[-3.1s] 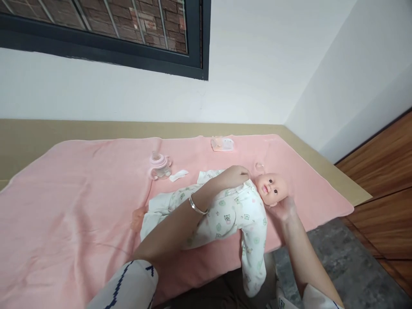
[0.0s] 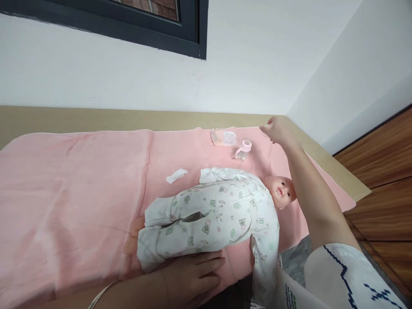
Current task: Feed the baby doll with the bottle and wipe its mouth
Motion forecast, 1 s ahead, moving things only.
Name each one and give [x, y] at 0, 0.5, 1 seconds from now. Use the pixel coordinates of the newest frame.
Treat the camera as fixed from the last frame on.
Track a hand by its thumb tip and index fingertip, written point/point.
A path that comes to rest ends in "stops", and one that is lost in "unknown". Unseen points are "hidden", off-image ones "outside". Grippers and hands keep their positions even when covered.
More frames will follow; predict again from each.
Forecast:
left hand: [214, 289]/[218, 288] [212, 286]/[223, 288] [231, 278]/[247, 273]
right hand: [261, 130]/[267, 126] [257, 166]/[257, 156] [280, 167]/[278, 167]

